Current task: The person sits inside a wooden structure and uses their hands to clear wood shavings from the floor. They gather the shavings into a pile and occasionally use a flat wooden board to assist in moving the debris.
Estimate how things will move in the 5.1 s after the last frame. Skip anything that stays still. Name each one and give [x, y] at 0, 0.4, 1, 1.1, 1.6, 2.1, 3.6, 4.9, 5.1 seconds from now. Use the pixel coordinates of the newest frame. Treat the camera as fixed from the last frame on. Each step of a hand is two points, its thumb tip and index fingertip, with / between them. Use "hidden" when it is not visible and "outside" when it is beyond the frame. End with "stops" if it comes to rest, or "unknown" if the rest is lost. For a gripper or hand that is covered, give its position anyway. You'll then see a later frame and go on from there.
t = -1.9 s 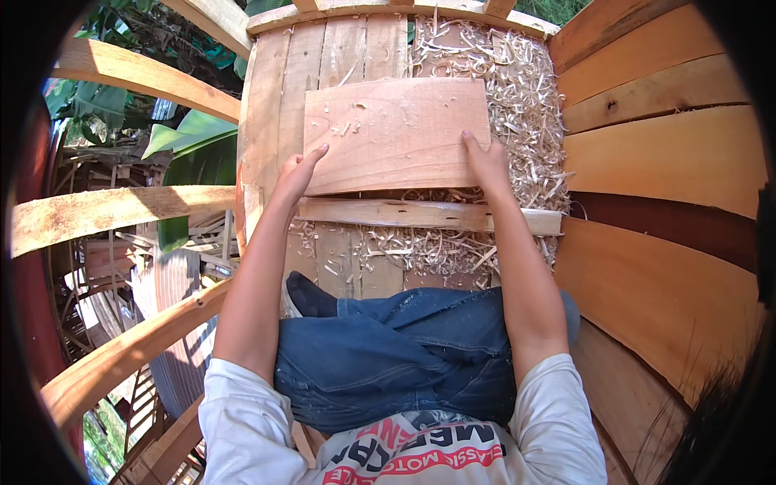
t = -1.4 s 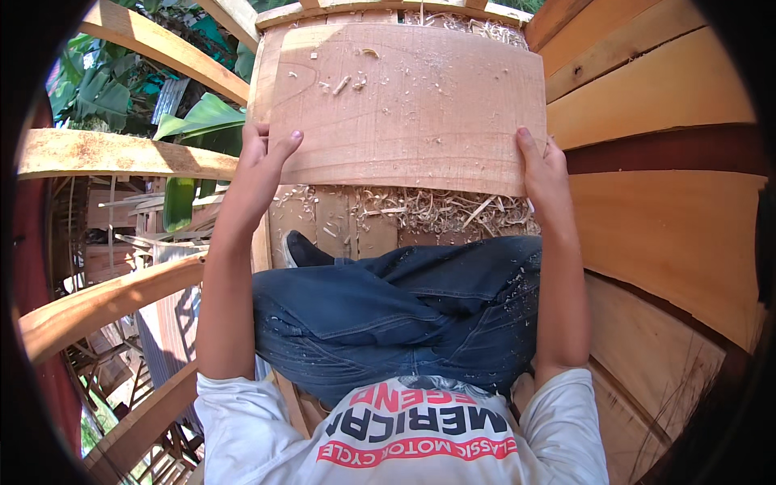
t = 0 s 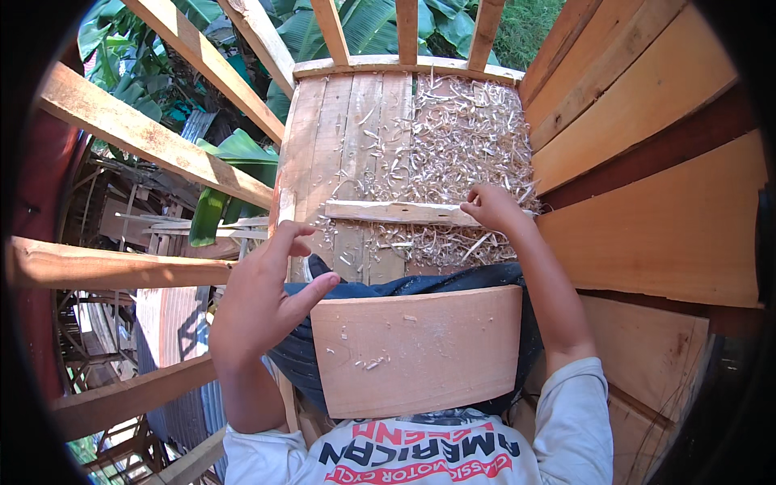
wide flat wooden board: [418, 352] [418, 352] [418, 352] [418, 352] [423, 361] [443, 324] [384, 314] [417, 300] [423, 298]
narrow wooden beam with holes: [424, 215] [428, 220] [437, 204] [444, 202] [407, 155] [429, 153] [461, 205] [462, 172] [472, 167]
left hand: [333, 279]/[306, 233] [349, 218]/[339, 202] [372, 241]/[365, 225] [388, 294]/[381, 268] [398, 345]/[373, 304] [421, 305]/[391, 278] [320, 313]/[311, 327] [374, 213]/[371, 207] [371, 200]/[375, 196]
right hand: [463, 209]/[473, 202] [479, 234]/[482, 220] [467, 210]/[485, 189] [472, 213]/[494, 193] [489, 226]/[527, 187] [469, 197]/[491, 157] [464, 255]/[481, 245] [458, 203]/[471, 203] [473, 197]/[475, 203]

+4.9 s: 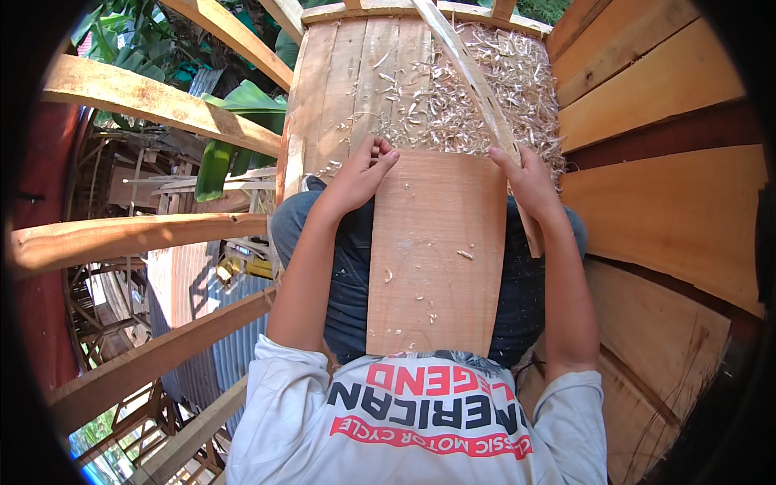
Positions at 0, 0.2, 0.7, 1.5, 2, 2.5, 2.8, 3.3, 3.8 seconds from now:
narrow wooden beam with holes: [495, 119] [505, 116] [491, 115] [551, 136] [535, 147] stops
left hand: [396, 156]/[393, 149] [393, 142]/[398, 138] [402, 152]/[406, 152] [342, 145]/[344, 134] [341, 157]/[347, 152] [348, 158]/[352, 152] stops
right hand: [489, 150]/[502, 153] [505, 146]/[505, 154] [493, 162]/[504, 158] [543, 224]/[552, 223] [532, 216]/[543, 212] stops

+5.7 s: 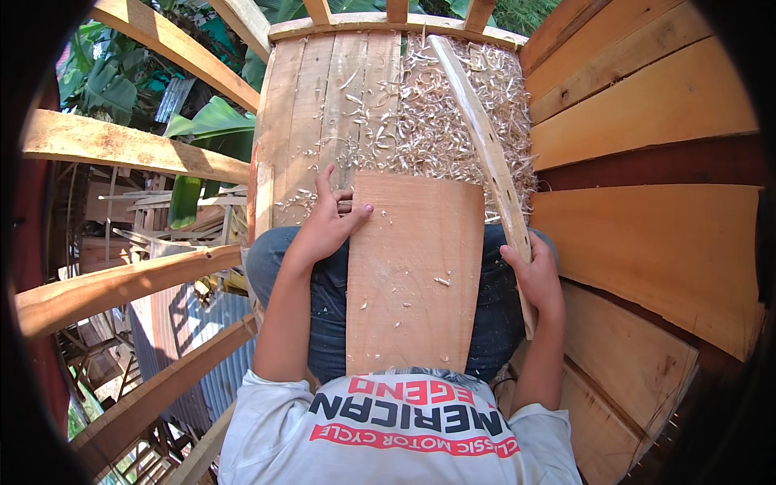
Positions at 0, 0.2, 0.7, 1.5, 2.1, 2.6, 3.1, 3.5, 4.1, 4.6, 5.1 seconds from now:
narrow wooden beam with holes: [496, 173] [499, 172] [502, 171] [456, 216] [315, 177] [240, 282] [275, 358] [271, 351] [276, 346] [279, 332] [276, 291]
left hand: [369, 205]/[333, 167] [366, 205]/[339, 169] [354, 191]/[325, 167] [440, 339]/[417, 275] [331, 324]/[302, 286] [283, 366]/[260, 354] [325, 400]/[301, 387] [322, 412]/[297, 397] [309, 412]/[287, 398] [322, 385]/[299, 374] [296, 165]/[275, 142]
right hand: [502, 248]/[509, 242] [503, 244]/[511, 238] [504, 241]/[512, 236] [418, 285]/[435, 262] [430, 277]/[443, 258] [468, 221]/[479, 209] [478, 222]/[476, 224] [466, 180]/[470, 177] [476, 173]/[482, 170] [484, 175]/[489, 171] [488, 142]/[500, 128]

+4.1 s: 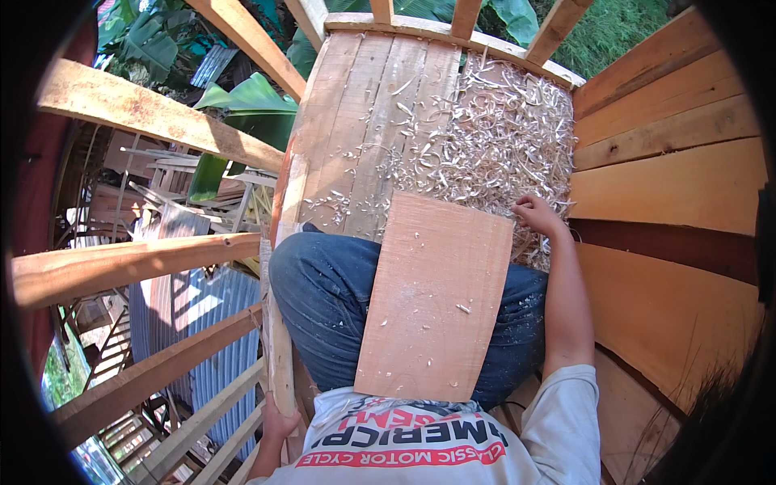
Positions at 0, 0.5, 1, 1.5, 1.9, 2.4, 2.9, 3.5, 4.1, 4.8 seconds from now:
wide flat wooden board: [434, 298] [434, 298] [434, 298] [434, 298] [443, 289] [443, 284] [444, 278] [443, 259] stops
narrow wooden beam with holes: [276, 339] [281, 326] [289, 288] [304, 225] [304, 225] [304, 225] [304, 225] [304, 225] hidden hidden
pile of curly wood shavings: [497, 152] [497, 152] [497, 152] [497, 149] [491, 148] [484, 144] [481, 141] [480, 145] stops
left hand: [298, 410]/[278, 392] [316, 386]/[295, 371] [342, 175]/[323, 145] [412, 155]/[403, 146] [449, 200]/[437, 205] [451, 199]/[441, 204] [452, 198]/[441, 204] [448, 162]/[440, 150] [448, 168]/[438, 152] [452, 90]/[459, 71]
right hand: [510, 209]/[515, 206] [517, 212]/[522, 208] [528, 180]/[542, 168] [495, 121]/[518, 113] [496, 95]/[512, 85] [447, 95]/[454, 78] [464, 79]/[477, 65] [466, 96]/[479, 77] [490, 104]/[508, 91] [492, 104]/[507, 93]

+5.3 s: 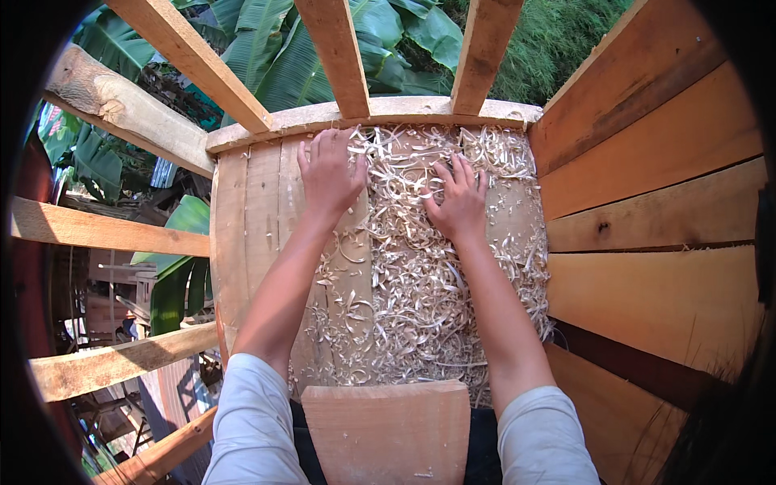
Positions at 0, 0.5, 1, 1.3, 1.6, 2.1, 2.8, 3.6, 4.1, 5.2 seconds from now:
pile of curly wood shavings: [415, 257] [414, 255] [415, 269] [422, 265] [408, 261] [415, 273] stops
left hand: [370, 161]/[354, 132] [358, 181]/[342, 146] [317, 221]/[304, 192] unknown
right hand: [427, 188]/[441, 162] [426, 188]/[441, 163] [435, 195]/[441, 191] [466, 148]/[495, 129] [394, 145]/[411, 122] [375, 171]/[379, 145] [384, 171]/[381, 150] [376, 151]/[387, 120] [416, 159]/[423, 128] [439, 212]/[446, 183]

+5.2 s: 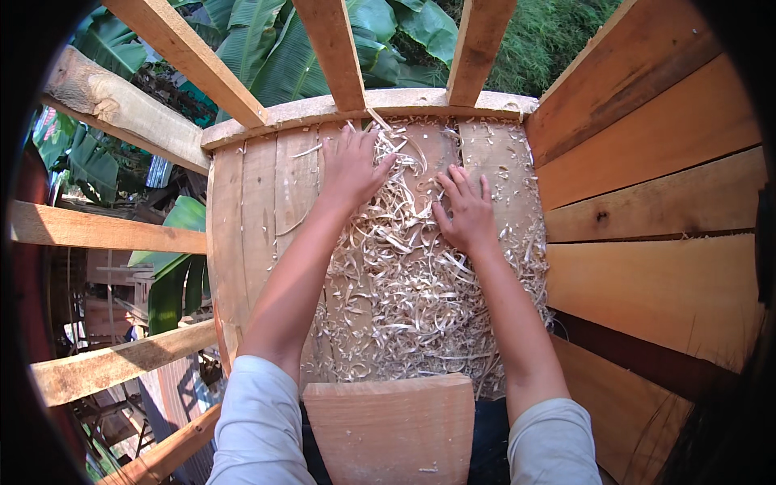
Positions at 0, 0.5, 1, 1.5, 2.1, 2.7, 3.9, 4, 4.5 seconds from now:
left hand: [392, 158]/[371, 130] [384, 179]/[379, 143] [331, 217]/[306, 183] stops
right hand: [437, 204]/[443, 175] [438, 203]/[443, 173] [417, 174]/[429, 150] [380, 162]/[384, 144] [365, 167]/[371, 146] [365, 154]/[369, 126] [358, 164]/[359, 141] [357, 157]/[363, 132] [360, 158]/[374, 129]

